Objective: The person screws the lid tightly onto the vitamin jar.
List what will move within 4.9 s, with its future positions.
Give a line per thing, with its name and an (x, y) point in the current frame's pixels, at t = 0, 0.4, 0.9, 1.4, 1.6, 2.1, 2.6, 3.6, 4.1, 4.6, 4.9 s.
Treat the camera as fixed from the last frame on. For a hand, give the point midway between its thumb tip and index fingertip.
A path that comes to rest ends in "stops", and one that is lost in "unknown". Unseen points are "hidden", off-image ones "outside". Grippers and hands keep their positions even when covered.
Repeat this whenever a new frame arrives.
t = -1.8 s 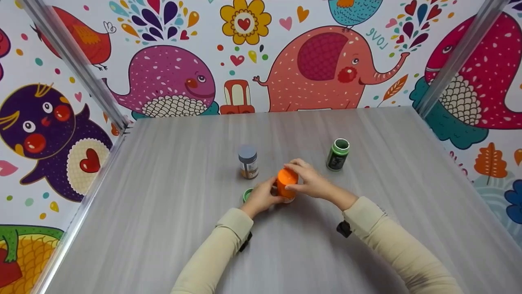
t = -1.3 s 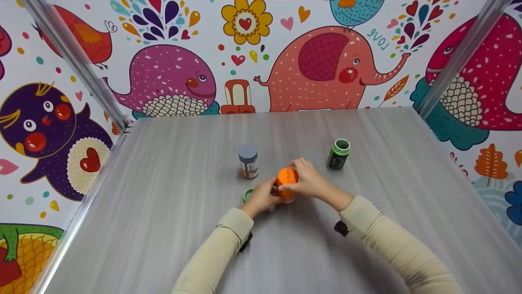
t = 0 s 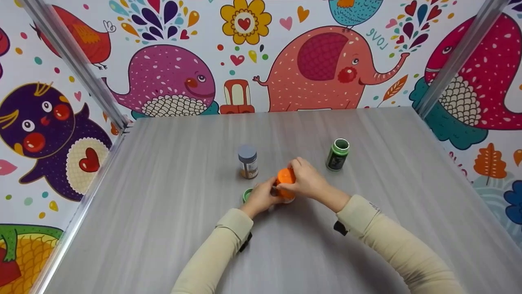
orange vitamin bottle: (286, 192) (286, 190) (286, 191) (286, 191) (286, 191) (286, 190) (287, 181) (291, 161) stops
orange lid: (286, 176) (287, 176) (287, 176) (286, 176) (287, 176) (286, 176) (289, 166) (292, 147) stops
left hand: (285, 192) (286, 192) (286, 192) (285, 191) (285, 191) (285, 192) (278, 191) (258, 198) (251, 201) stops
right hand: (283, 182) (286, 180) (286, 182) (283, 182) (283, 181) (283, 182) (287, 171) (313, 138) (341, 152) (337, 155) (329, 160)

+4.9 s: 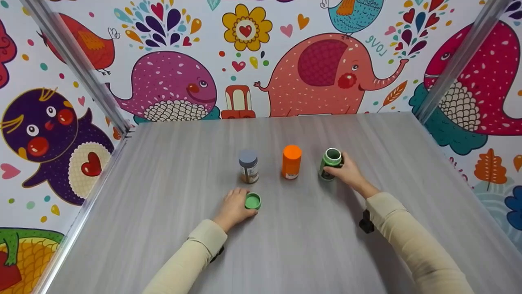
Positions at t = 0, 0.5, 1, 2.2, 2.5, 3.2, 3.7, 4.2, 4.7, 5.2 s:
green vitamin jar: (330, 165) (307, 185) (300, 193) (301, 193) (301, 193) (301, 194) stops
green lid: (252, 201) (252, 201) (252, 201) (283, 183) (284, 182) (295, 178) (302, 181) stops
left hand: (254, 206) (253, 207) (253, 207) (282, 189) (286, 187) (298, 182) (303, 185) (305, 187) (306, 182) (300, 182)
right hand: (329, 165) (305, 185) (298, 192) (297, 197) stops

